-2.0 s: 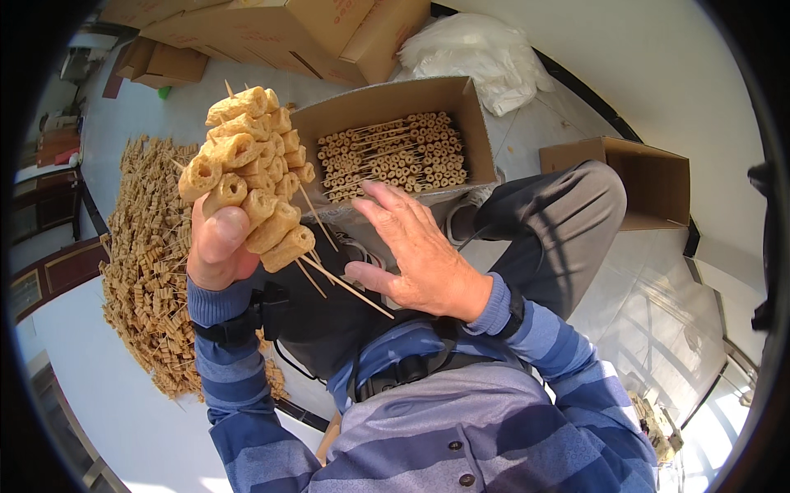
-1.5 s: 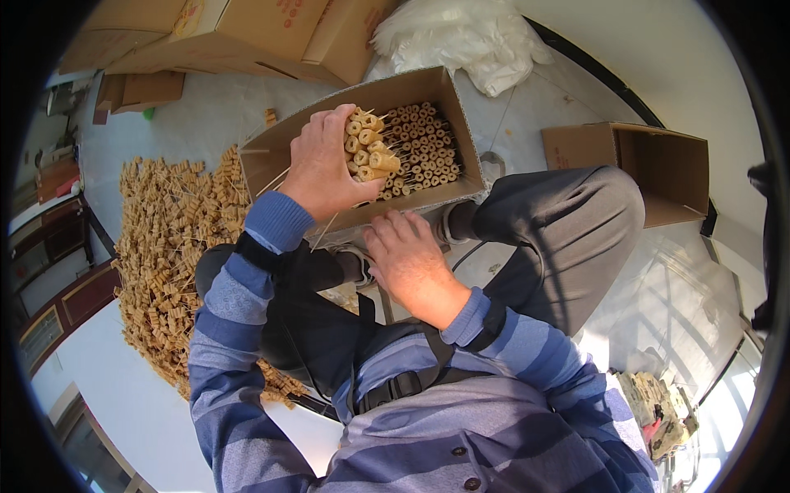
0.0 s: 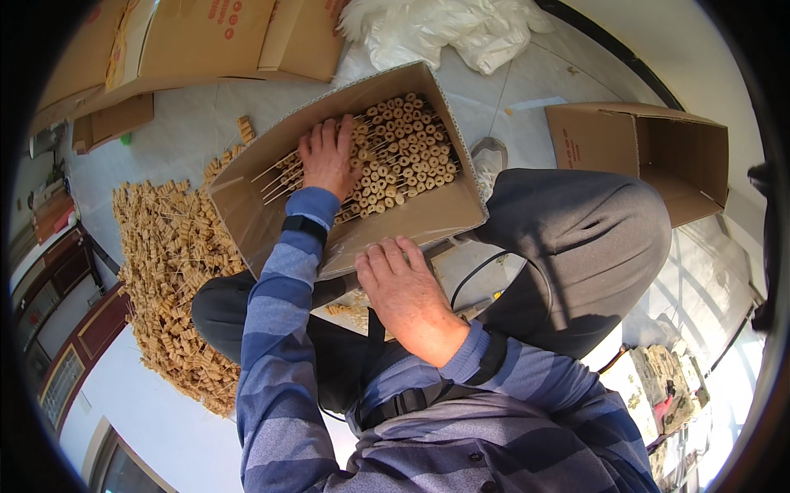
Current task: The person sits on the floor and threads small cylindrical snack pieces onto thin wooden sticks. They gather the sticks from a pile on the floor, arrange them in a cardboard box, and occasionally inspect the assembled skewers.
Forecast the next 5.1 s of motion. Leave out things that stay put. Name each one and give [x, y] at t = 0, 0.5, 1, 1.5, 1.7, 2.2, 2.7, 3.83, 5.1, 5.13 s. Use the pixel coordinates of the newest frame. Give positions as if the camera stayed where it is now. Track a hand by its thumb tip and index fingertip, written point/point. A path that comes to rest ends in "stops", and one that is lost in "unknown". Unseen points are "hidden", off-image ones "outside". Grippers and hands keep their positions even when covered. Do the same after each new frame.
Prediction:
left hand: [356, 167]/[348, 115] [359, 167]/[349, 113] [366, 168]/[354, 113] [355, 158]/[348, 116] [353, 158]/[347, 115] [364, 162]/[350, 113] [376, 163]/[353, 113] [358, 152]/[351, 116] [329, 175]/[323, 174] [330, 177]/[324, 175]
right hand: [379, 291]/[367, 252] [385, 173]/[397, 175] [382, 150]/[369, 136] [383, 148]/[375, 141] [378, 148]/[371, 143] [377, 147]/[369, 141] [379, 147]/[368, 137] [383, 155]/[397, 150] [367, 132]/[384, 127] [367, 134]/[385, 130]

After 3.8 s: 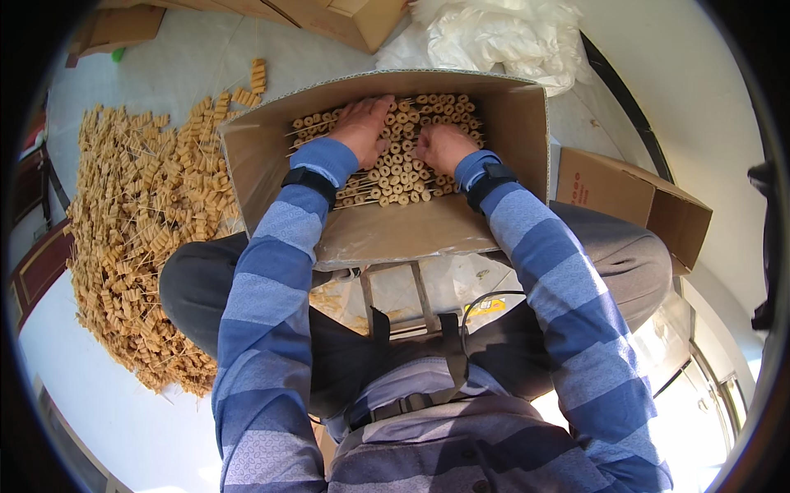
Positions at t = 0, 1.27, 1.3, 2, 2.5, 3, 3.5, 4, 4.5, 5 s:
left hand: [385, 136]/[390, 97] [342, 151]/[334, 148] [342, 153]/[335, 150] [351, 156]/[348, 150] [357, 132]/[355, 134] [349, 143]/[347, 140] [350, 144]/[343, 128] [344, 145]/[346, 119] [344, 143]/[351, 125] [356, 130]/[341, 120]
right hand: [410, 147]/[424, 146] [402, 118]/[416, 119] [401, 121]/[417, 122] [400, 135]/[418, 137] [395, 126]/[415, 136] [394, 130]/[412, 127] [392, 134]/[411, 143] [391, 129]/[413, 143] [401, 126]/[417, 136] [394, 126]/[405, 131]

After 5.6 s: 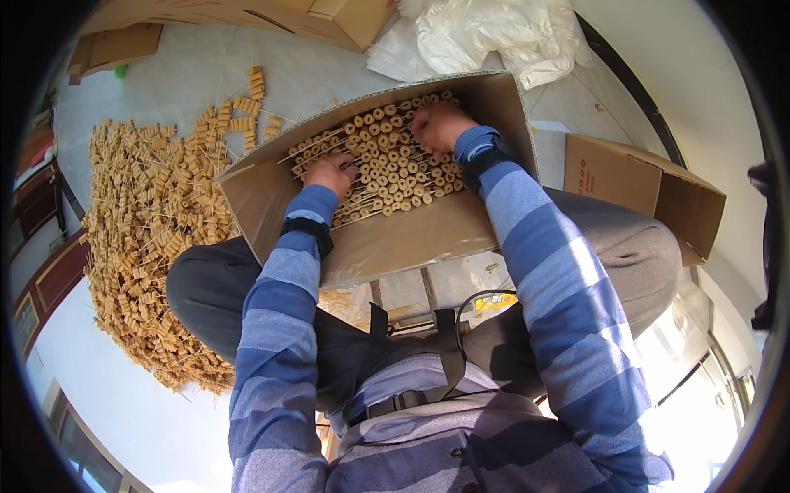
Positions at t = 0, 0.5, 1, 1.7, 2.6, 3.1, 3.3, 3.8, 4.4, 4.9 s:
left hand: [352, 166]/[348, 156] [350, 164]/[349, 159] [351, 163]/[350, 158] [347, 142]/[349, 145] [336, 160]/[336, 143] [339, 160]/[336, 146] [338, 159]/[334, 147] [335, 157]/[333, 147] [333, 158]/[332, 147] [335, 155]/[329, 152]
right hand: [419, 137]/[419, 139] [409, 146]/[421, 151] [386, 135]/[414, 142] [385, 135]/[409, 125] stops

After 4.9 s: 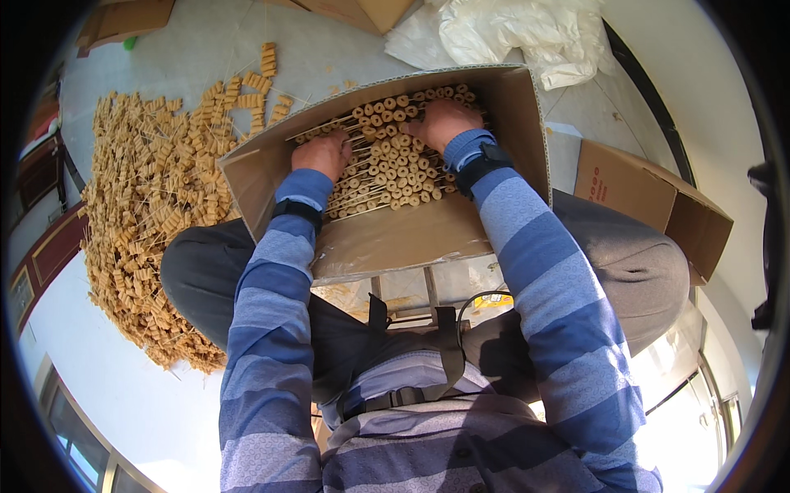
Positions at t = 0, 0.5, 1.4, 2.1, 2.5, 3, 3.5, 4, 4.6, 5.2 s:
bunch of tan snack skewers: hidden hidden hidden hidden hidden hidden hidden [311, 279] [311, 279] [273, 297]
left hand: [349, 145]/[342, 140] [348, 143]/[342, 142] [375, 141]/[363, 134] [369, 122]/[355, 121] [360, 129]/[348, 116] [363, 124]/[353, 109] [163, 281]/[156, 258] [330, 330]/[326, 328] [309, 275]/[304, 263] [288, 286]/[291, 286]
right hand: [402, 126]/[433, 122] [403, 126]/[431, 120] [408, 137]/[430, 124] [405, 113]/[421, 122] [411, 100]/[428, 122] [426, 103]/[447, 121] [411, 252]/[414, 218] [406, 199]/[412, 179] [417, 183]/[424, 162] [449, 176]/[444, 163]

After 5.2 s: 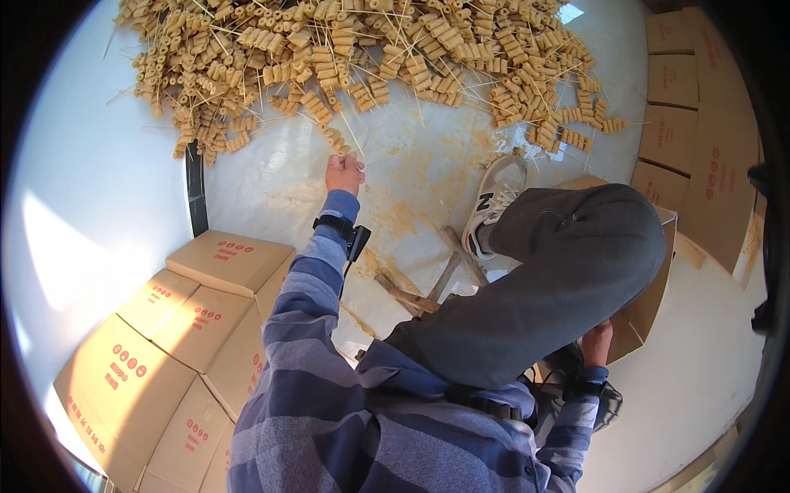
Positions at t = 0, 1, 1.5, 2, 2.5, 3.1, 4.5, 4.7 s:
bunch of tan snack skewers: [336, 142] [304, 131] [298, 129] [300, 125] [365, 164] [451, 222] [625, 389] [619, 389]
left hand: [355, 154]/[352, 156] [336, 127]/[331, 139] [331, 135]/[323, 144] [330, 134]/[329, 148] [380, 203]/[383, 218] [405, 273]/[395, 266] [540, 410]/[530, 398] [538, 404]/[529, 403]
right hand: [590, 314]/[590, 305] [584, 321]/[585, 315] [585, 321]/[589, 313] [584, 319]/[587, 311] [589, 308]/[598, 299] [651, 337]/[652, 352] [556, 425]/[532, 414] [562, 413]/[542, 402]

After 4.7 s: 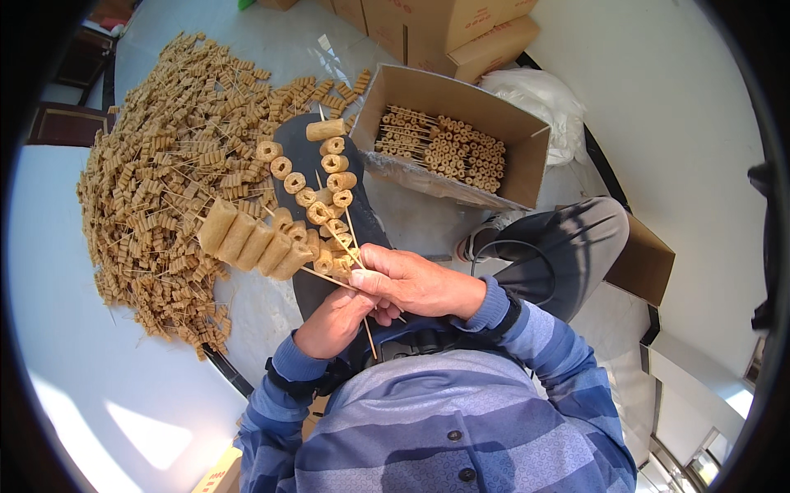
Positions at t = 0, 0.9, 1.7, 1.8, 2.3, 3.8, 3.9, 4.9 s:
bunch of tan snack skewers: [296, 216] [342, 165] [330, 193] [329, 194] [328, 198] [308, 207] stops
left hand: [376, 291]/[394, 298] [378, 293]/[385, 274] [276, 217]/[299, 189] [279, 221]/[300, 190] [275, 231]/[297, 177] [251, 210]/[292, 167] [252, 208]/[293, 166] [244, 222]/[287, 173]
right hand: [353, 275]/[357, 285] [373, 234]/[378, 241] [368, 237]/[362, 253] [369, 236]/[363, 254] [372, 244]/[366, 260] [380, 261]/[374, 286] [380, 259]/[374, 285] [388, 253]/[374, 291]

